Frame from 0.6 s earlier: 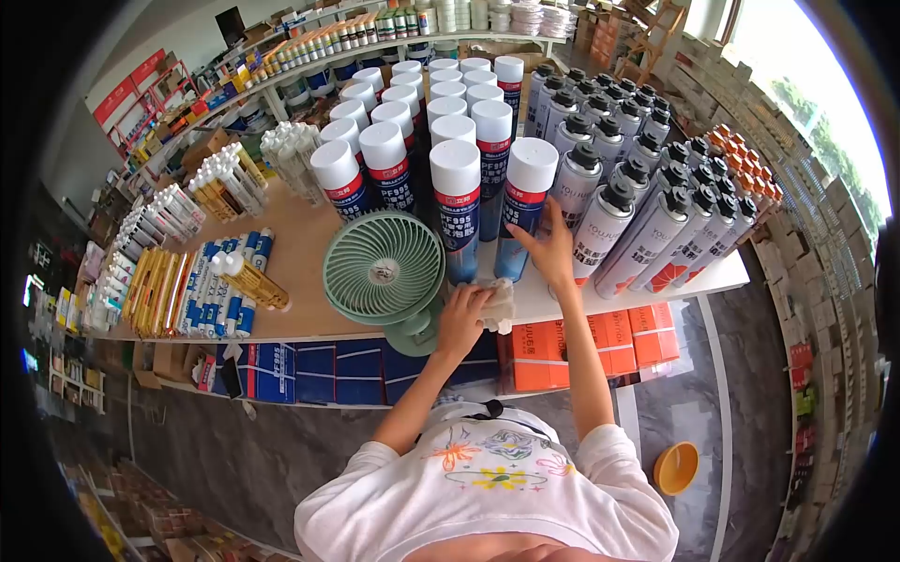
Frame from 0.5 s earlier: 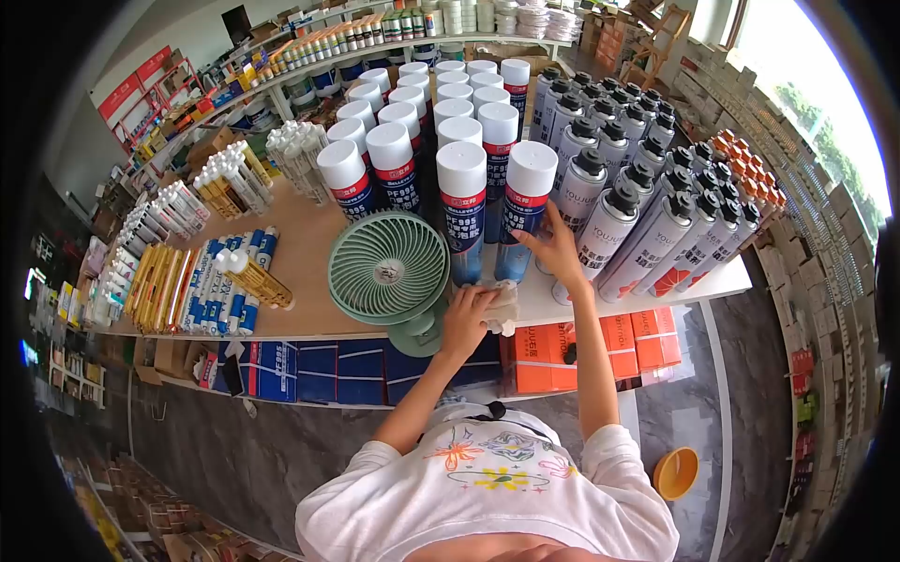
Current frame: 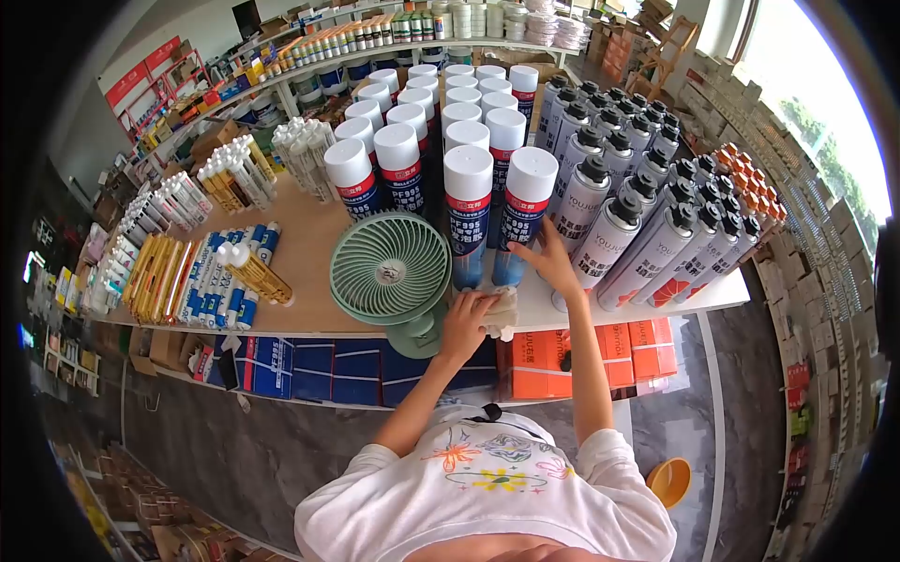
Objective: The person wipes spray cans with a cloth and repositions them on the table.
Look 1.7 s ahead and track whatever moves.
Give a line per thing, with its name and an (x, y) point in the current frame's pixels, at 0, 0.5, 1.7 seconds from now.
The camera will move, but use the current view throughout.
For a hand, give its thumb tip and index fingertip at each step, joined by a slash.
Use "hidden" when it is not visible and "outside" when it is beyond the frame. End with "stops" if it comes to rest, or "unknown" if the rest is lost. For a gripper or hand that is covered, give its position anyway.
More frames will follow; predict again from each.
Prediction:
right hand: (509, 248)/(529, 208) (497, 262)/(538, 235) (496, 271)/(515, 240)

